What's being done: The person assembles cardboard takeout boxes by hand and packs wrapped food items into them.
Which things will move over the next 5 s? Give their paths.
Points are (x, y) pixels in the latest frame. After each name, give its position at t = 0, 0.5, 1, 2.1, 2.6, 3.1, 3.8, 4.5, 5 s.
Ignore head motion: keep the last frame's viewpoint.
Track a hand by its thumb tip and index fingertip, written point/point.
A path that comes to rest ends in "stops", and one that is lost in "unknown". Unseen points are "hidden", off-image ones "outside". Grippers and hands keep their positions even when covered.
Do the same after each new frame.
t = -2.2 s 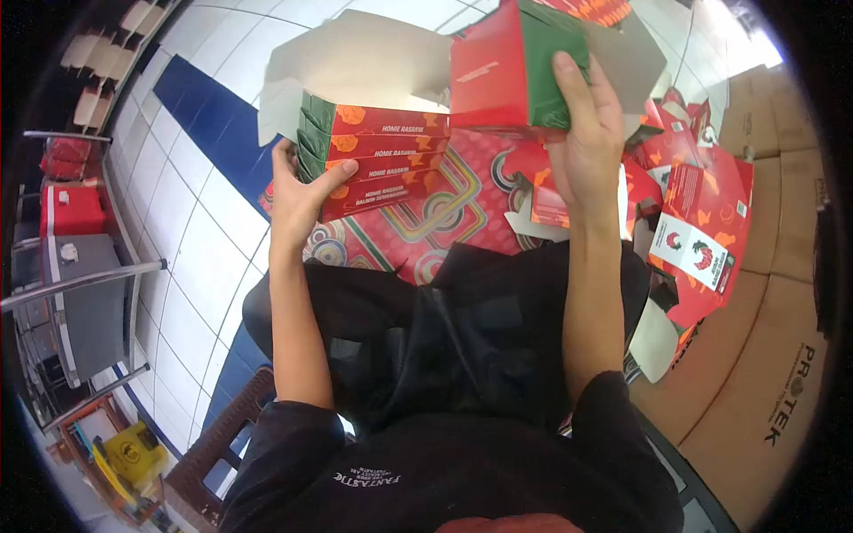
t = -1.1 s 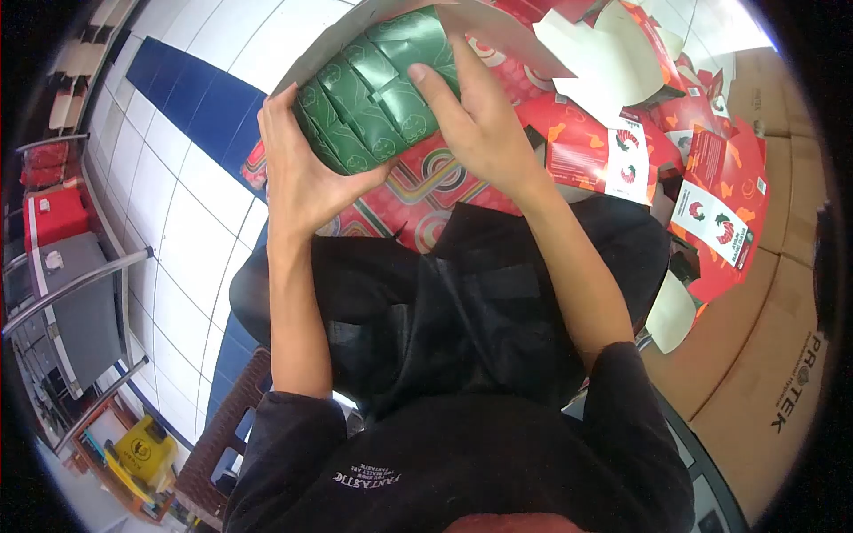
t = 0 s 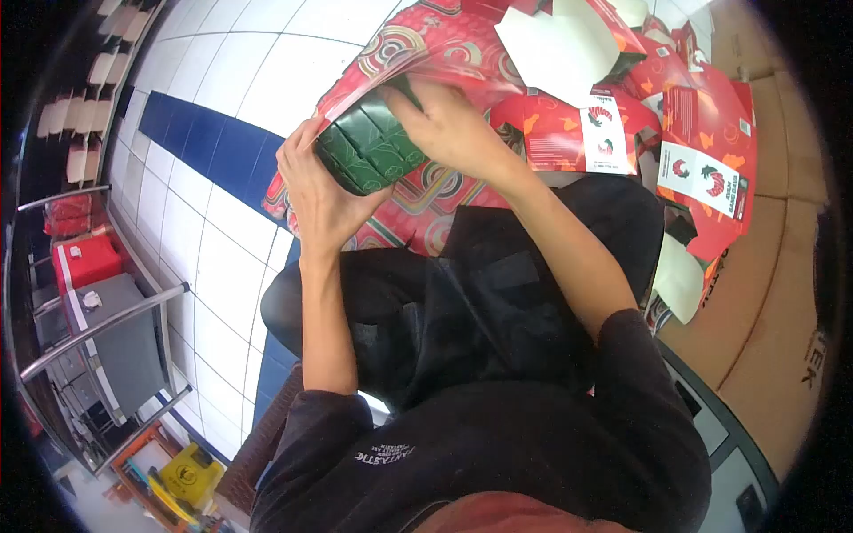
stack of nested red and green takeout boxes: (360, 141) (352, 125) (349, 130) (304, 116) (328, 156) (328, 161) (342, 162) (408, 156) (415, 137)
red and green takeout box: (706, 163) (706, 163) (706, 163) (566, 91) (396, 100) (428, 93) (393, 125) (528, 109) hidden
left hand: (385, 175)/(325, 117) (389, 175)/(289, 123) (380, 190)/(277, 129) (315, 162)/(246, 143) (359, 206)/(254, 145) (355, 207)/(254, 145) (358, 210)/(265, 147) (375, 224)/(268, 156) (384, 230)/(279, 145)
right hand: (388, 88)/(388, 84) (448, 48)/(460, 31) (447, 60)/(440, 48) (573, 74)/(553, 39) (385, 49)/(399, 23) (410, 78)/(421, 43) (373, 113)/(377, 81) (499, 46)/(506, 15) (547, 49)/(531, 34)

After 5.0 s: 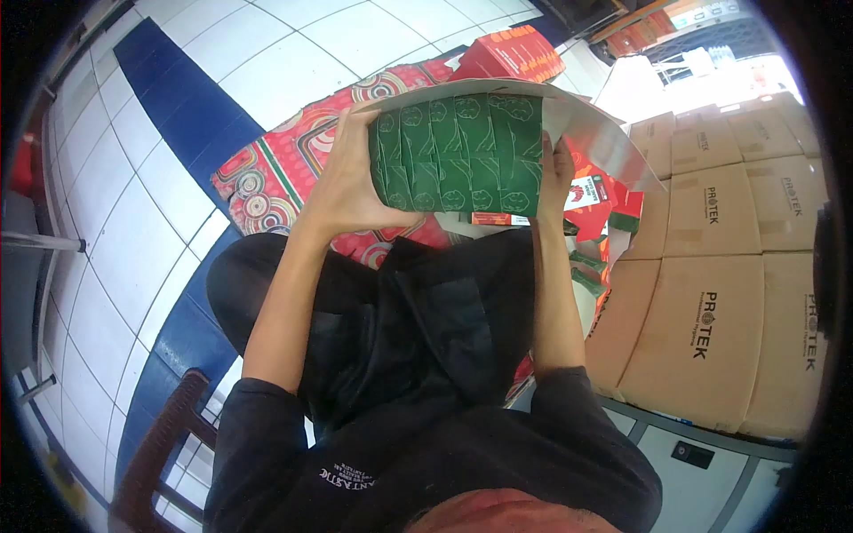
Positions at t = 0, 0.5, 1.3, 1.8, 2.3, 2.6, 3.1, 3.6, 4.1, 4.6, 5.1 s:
stack of nested red and green takeout boxes: (457, 153) (455, 150) (395, 97) (372, 86) (337, 80) (340, 76) (354, 82) (401, 114) (407, 124) (426, 133) (432, 145)
red and green takeout box: (498, 219) (498, 219) (496, 192) (482, 168) (394, 181) (392, 180) (516, 119) (523, 109) (496, 113) (505, 128) (501, 144)
left hand: (416, 207)/(382, 106) (418, 206)/(389, 104) (390, 154)/(318, 84) (378, 139)/(294, 84) (356, 123)/(259, 88) (355, 123)/(259, 87) (351, 140)/(270, 79) (374, 167)/(334, 88) (377, 174)/(349, 91) (382, 177)/(361, 88) (389, 184)/(375, 92)
right hand: (544, 135)/(535, 123) (526, 133)/(520, 123) (464, 190)/(475, 152) (500, 141)/(499, 134) (420, 207)/(409, 187) (411, 209)/(405, 200) (567, 119)/(557, 95) (542, 105)/(539, 83) (510, 112)/(508, 90) (518, 110)/(509, 95) (504, 113)/(500, 99)

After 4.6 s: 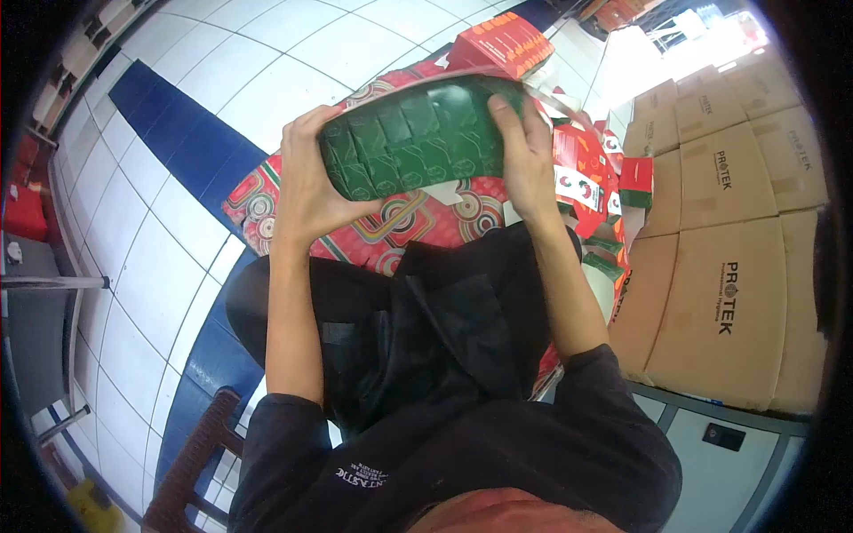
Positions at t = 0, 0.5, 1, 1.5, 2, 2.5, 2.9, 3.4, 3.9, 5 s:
stack of nested red and green takeout boxes: (407, 140) (414, 150) (428, 142) (428, 140) (436, 142) (368, 105) (335, 107) (332, 110) (360, 128) (424, 143)
red and green takeout box: (493, 120) (490, 137) hidden hidden hidden hidden hidden hidden hidden hidden
red and green takeout box: (397, 152) (397, 152) (397, 152) (397, 152) (397, 152) (397, 152) (461, 135) (475, 147) (550, 135) (503, 130)
left hand: (374, 187)/(337, 107) (383, 193)/(350, 109) (386, 192)/(353, 108) (394, 207)/(340, 119) (404, 207)/(353, 120) (368, 158)/(291, 112) (348, 147)/(269, 128) (335, 139)/(261, 132) (359, 166)/(289, 127) (390, 190)/(358, 127)
right hand: (494, 102)/(484, 87) (479, 107)/(476, 93) (526, 111)/(493, 95) (530, 110)/(521, 99) (518, 113)/(512, 108) (499, 118)/(498, 111) (470, 140)/(490, 117) (465, 195)/(460, 179) (521, 125)/(513, 115) (477, 139)/(478, 115)

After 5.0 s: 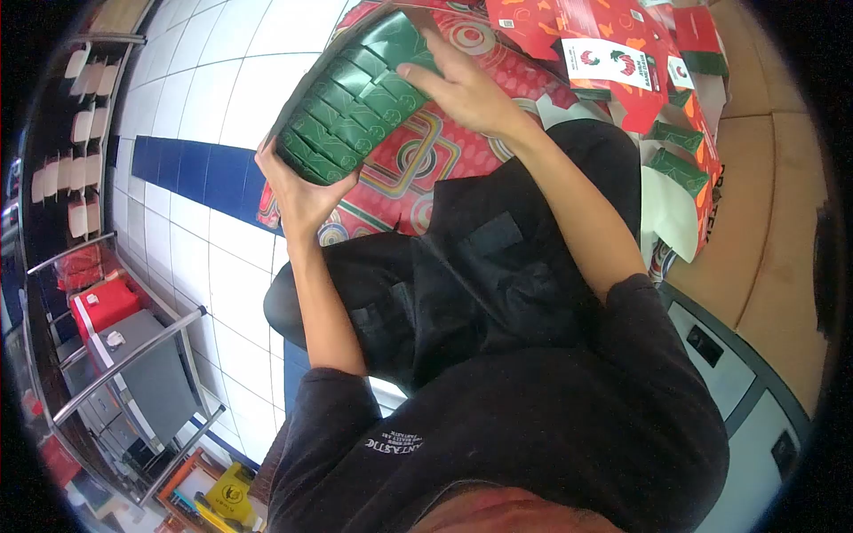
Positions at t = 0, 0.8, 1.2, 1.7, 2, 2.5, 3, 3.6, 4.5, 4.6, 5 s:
stack of nested red and green takeout boxes: (349, 107) (362, 104) (357, 108) (379, 97) (376, 96) (373, 99) (367, 98) stops
left hand: (354, 164)/(278, 131) (368, 170)/(283, 130) (367, 177)/(276, 133) (382, 161)/(350, 129) (364, 141)/(319, 111) (331, 130)/(305, 121) (336, 128)/(300, 118) (334, 126)/(297, 109) stops
right hand: (400, 69)/(397, 34) (468, 15)/(464, 7) (452, 42)/(450, 19) (428, 58)/(432, 51) (418, 54)/(422, 58) (441, 46)/(448, 34) (609, 38)/(602, 16) (454, 156)/(426, 137) (436, 152)/(412, 132) (434, 153)/(411, 132) (423, 147)/(400, 130)

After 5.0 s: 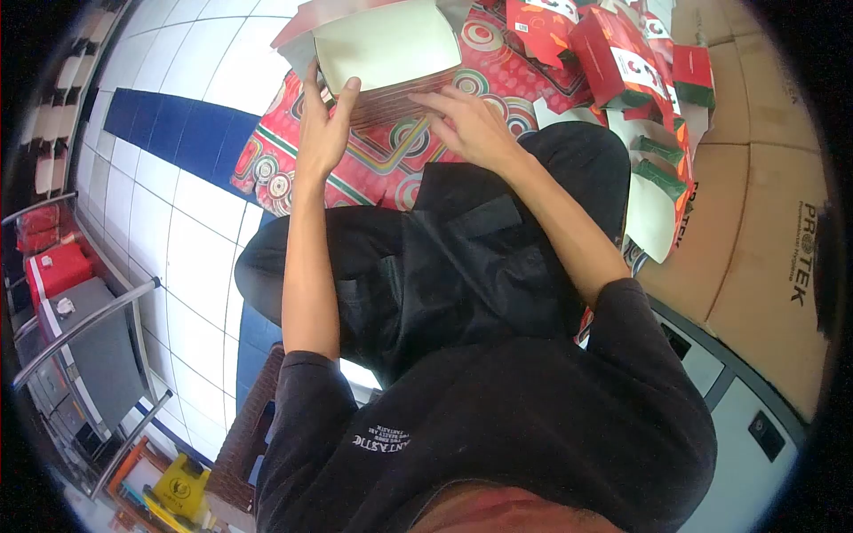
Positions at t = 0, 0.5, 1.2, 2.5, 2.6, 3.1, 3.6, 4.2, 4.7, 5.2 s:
stack of nested red and green takeout boxes: (388, 63) (389, 61) (395, 61) (343, 105) (334, 125) (317, 142) (320, 137) (336, 136) (341, 130) (365, 106)
red and green takeout box: (620, 60) (620, 60) (620, 60) (384, 45) (357, 59) (373, 65) (382, 64) (410, 61) (418, 62) (428, 62)
left hand: (355, 79)/(317, 61) (355, 79)/(317, 61) (335, 77)/(316, 71) (369, 112)/(365, 93) (367, 112)/(363, 96) (363, 118)/(357, 105) (373, 123)/(370, 105) (368, 121)/(366, 108) (369, 123)/(367, 116) (369, 123)/(370, 117)
right hand: (436, 120)/(415, 99) (434, 113)/(417, 91) (491, 69)/(490, 47) (365, 61)/(366, 37) (346, 74)/(343, 49) (359, 91)/(360, 67) (362, 90)/(352, 60) (374, 94)/(378, 83) (378, 103)/(386, 92) (449, 6)/outside

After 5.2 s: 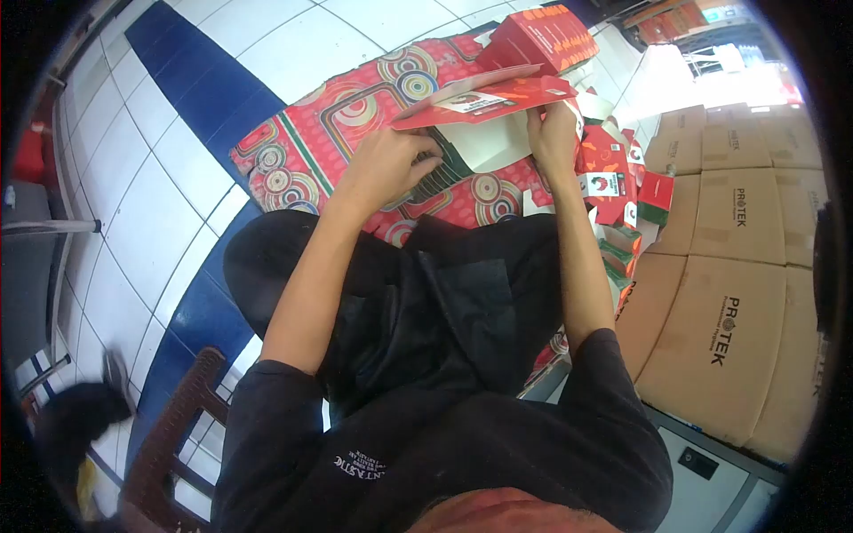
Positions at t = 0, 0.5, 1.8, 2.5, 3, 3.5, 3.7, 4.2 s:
stack of nested red and green takeout boxes: (464, 149) (470, 139) (492, 136) (454, 146) stops
red and green takeout box: hidden hidden (564, 122) (619, 130) (547, 187) (543, 201) (542, 205) (560, 199)
left hand: (435, 162)/(434, 157) (435, 161)/(433, 158) (446, 169)/(442, 145) (505, 216)/(492, 101) (507, 254)/(503, 136) (506, 241)/(517, 163) (509, 236)/(527, 177) (454, 158)/(468, 114)
right hand: (525, 100)/(531, 88) (521, 97)/(524, 85) (537, 153)/(565, 128) (700, 176)/(700, 167) (666, 177)/(659, 173) (494, 258)/(521, 203) (497, 253)/(518, 203) (553, 222)/(564, 172)

